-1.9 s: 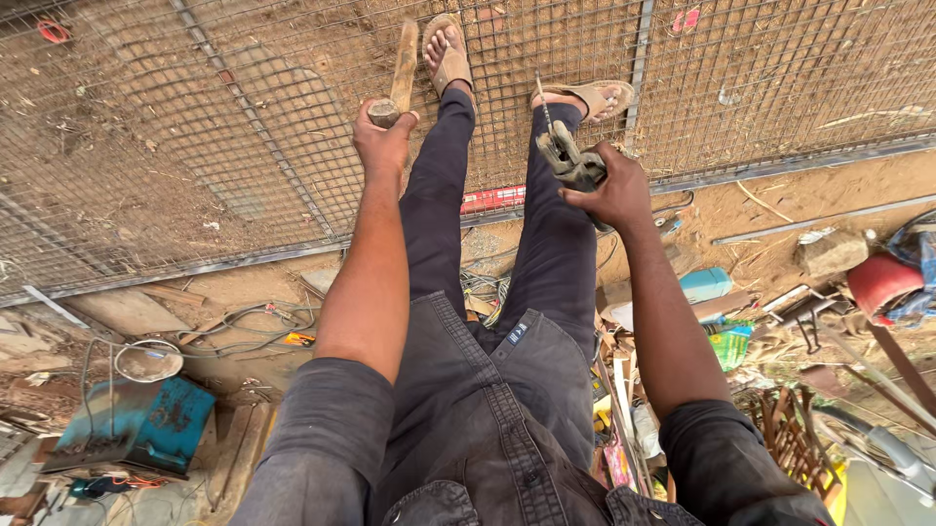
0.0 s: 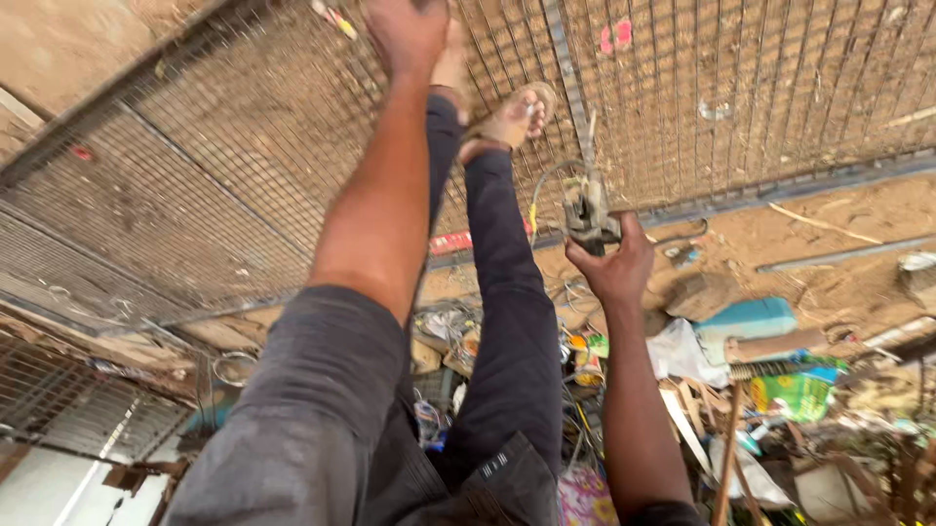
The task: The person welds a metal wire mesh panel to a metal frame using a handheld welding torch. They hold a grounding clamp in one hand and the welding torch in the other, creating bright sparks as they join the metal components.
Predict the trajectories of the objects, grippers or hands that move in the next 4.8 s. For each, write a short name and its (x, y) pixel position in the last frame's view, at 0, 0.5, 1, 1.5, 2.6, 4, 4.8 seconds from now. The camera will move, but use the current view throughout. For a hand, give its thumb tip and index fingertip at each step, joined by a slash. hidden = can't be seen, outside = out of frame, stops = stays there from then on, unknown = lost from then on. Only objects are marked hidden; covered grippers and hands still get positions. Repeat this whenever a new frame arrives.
welding electrode holder with cable: (589, 219) (570, 175) (574, 119) (574, 111) (477, 68) (428, 7) outside
right hand: (566, 241)/(604, 222) (546, 193)/(590, 169) (550, 143)/(589, 118) (553, 138)/(595, 110) (448, 77)/(487, 55) outside/(441, 5) outside

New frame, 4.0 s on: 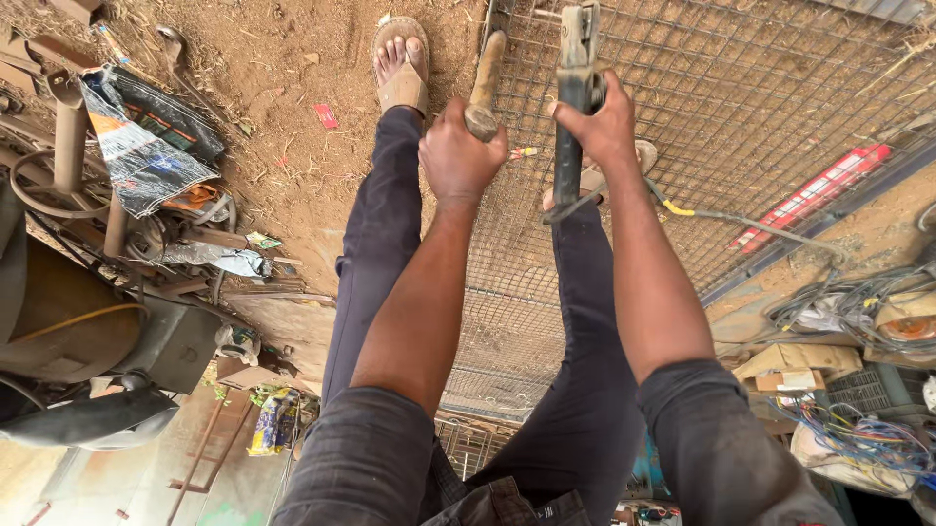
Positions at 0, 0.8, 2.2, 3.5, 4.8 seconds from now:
welding electrode holder with cable: (575, 99) (550, 81) (553, 81) (559, 81) (551, 64)
right hand: (556, 112)/(585, 84) (534, 92)/(562, 67) (536, 94)/(564, 67) (539, 94)/(565, 67) (533, 75)/(566, 44)

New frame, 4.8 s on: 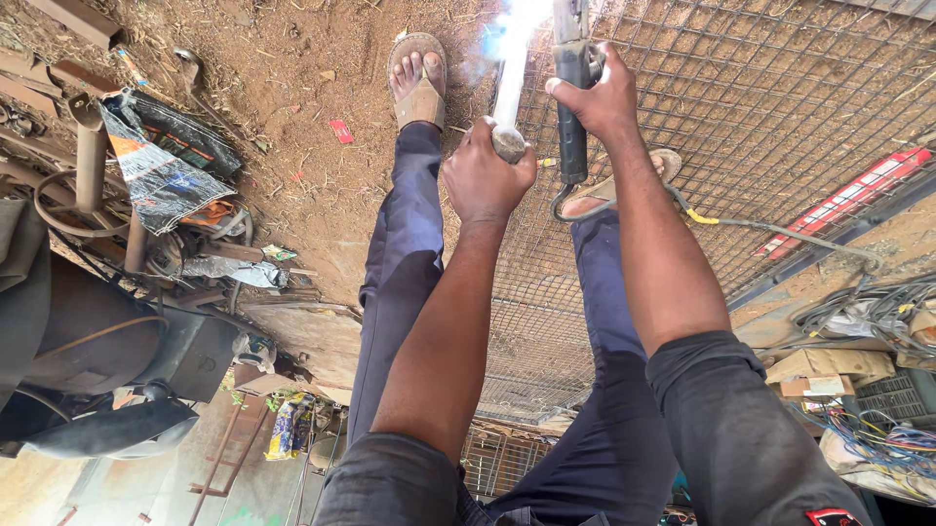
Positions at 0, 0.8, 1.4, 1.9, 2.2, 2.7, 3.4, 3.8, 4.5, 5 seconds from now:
wooden-handled hammer: (509, 107) (508, 107) (508, 110) (510, 110) (507, 121) (501, 179) (501, 174) (501, 165) stops
welding electrode holder with cable: (572, 76) (571, 73) (576, 74) (592, 77) (603, 93) (617, 140) (605, 145) (586, 138) (554, 121) (557, 118)
left hand: (527, 146)/(491, 124) (525, 146)/(492, 126) (526, 146)/(492, 123) (529, 150)/(496, 131) (530, 163)/(497, 146) (520, 223)/(495, 200) (519, 205)/(491, 184) stops
right hand: (553, 88)/(587, 55) (554, 87)/(588, 50) (561, 88)/(607, 42) (571, 86)/(597, 61) (584, 94)/(616, 64) (600, 143)/(647, 103) (587, 154)/(633, 115) (569, 149)/(593, 121) (540, 133)/(580, 92) (544, 132)/(588, 91)

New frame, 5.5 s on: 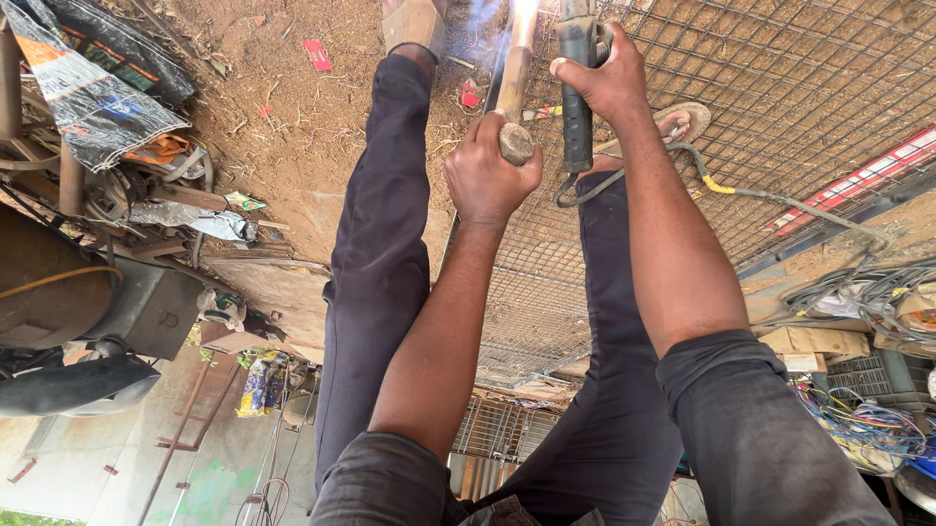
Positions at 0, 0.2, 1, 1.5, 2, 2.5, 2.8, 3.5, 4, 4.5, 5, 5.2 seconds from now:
wooden-handled hammer: (513, 94) (514, 95) (514, 91) (517, 96) (514, 91) (513, 91) (513, 90) (513, 91) (515, 91) (517, 103) (493, 140) (499, 136)
welding electrode holder with cable: (576, 53) (577, 52) (580, 50) (596, 48) (597, 50) (579, 54) (579, 53) (575, 53) (589, 51) (603, 65) (598, 96) (588, 97)
left hand: (535, 146)/(502, 120) (535, 145)/(503, 117) (538, 145)/(504, 118) (540, 146)/(507, 120) (533, 141)/(502, 120) (534, 143)/(502, 119) (534, 144)/(502, 118) (536, 144)/(504, 120) (538, 146)/(504, 120) (538, 156)/(507, 130) (509, 191)/(484, 164) (515, 184)/(488, 159)
right hand: (560, 71)/(605, 24) (558, 69)/(602, 27) (561, 66)/(592, 31) (575, 60)/(605, 27) (577, 64)/(607, 32) (563, 70)/(592, 38) (560, 71)/(586, 44) (557, 69)/(598, 29) (568, 65)/(593, 36) (582, 68)/(630, 29) (579, 101)/(606, 70) (570, 103)/(596, 72)

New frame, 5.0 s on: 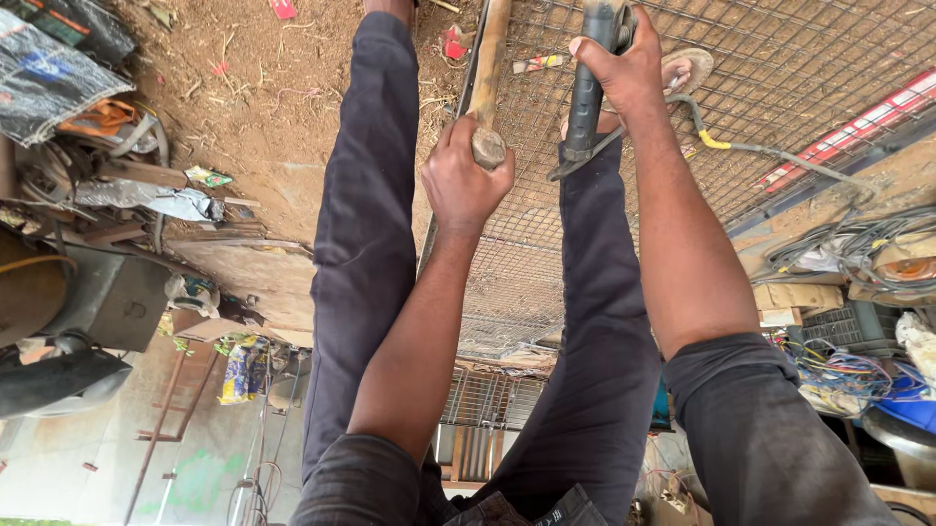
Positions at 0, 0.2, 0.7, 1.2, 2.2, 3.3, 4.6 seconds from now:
wooden-handled hammer: (486, 91) (492, 86) (496, 83) (495, 82) (495, 80) stops
welding electrode holder with cable: (597, 39) (585, 41) (565, 41) (549, 33) (551, 33) (553, 30) (580, 40)
left hand: (504, 148)/(477, 118) (511, 140)/(482, 112) (518, 134)/(486, 106) stops
right hand: (577, 45)/(605, 9) (567, 48)/(593, 13) (551, 50)/(577, 12) (536, 46)/(561, 12) (534, 45)/(552, 19) (537, 47)/(556, 19) (560, 49)/(585, 22)

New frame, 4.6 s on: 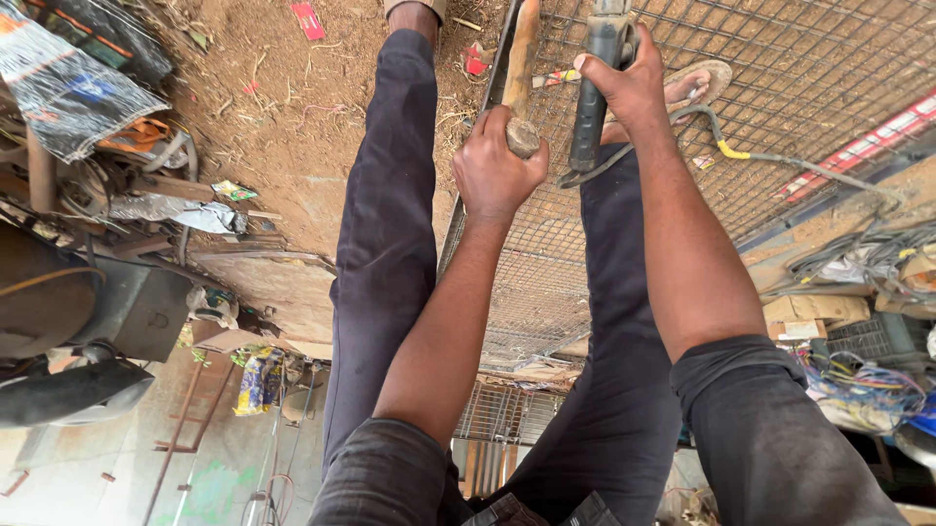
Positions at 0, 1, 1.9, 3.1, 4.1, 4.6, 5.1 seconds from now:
wooden-handled hammer: (518, 85) (340, 79) (235, 276) outside outside outside outside
welding electrode holder with cable: (603, 53) (468, 239) (339, 381) (409, 414) (416, 394) (415, 399) (408, 414)
left hand: (539, 141)/(508, 114) (321, 129)/(302, 90) (219, 308)/(189, 271) (41, 344)/outside (32, 353)/outside (38, 370)/outside (83, 366)/outside
right hand: (582, 61)/(607, 35) (445, 239)/(477, 228) (322, 382)/(345, 374) (369, 435)/(447, 390) (369, 412)/(451, 378) (368, 422)/(453, 382) (367, 432)/(436, 393)

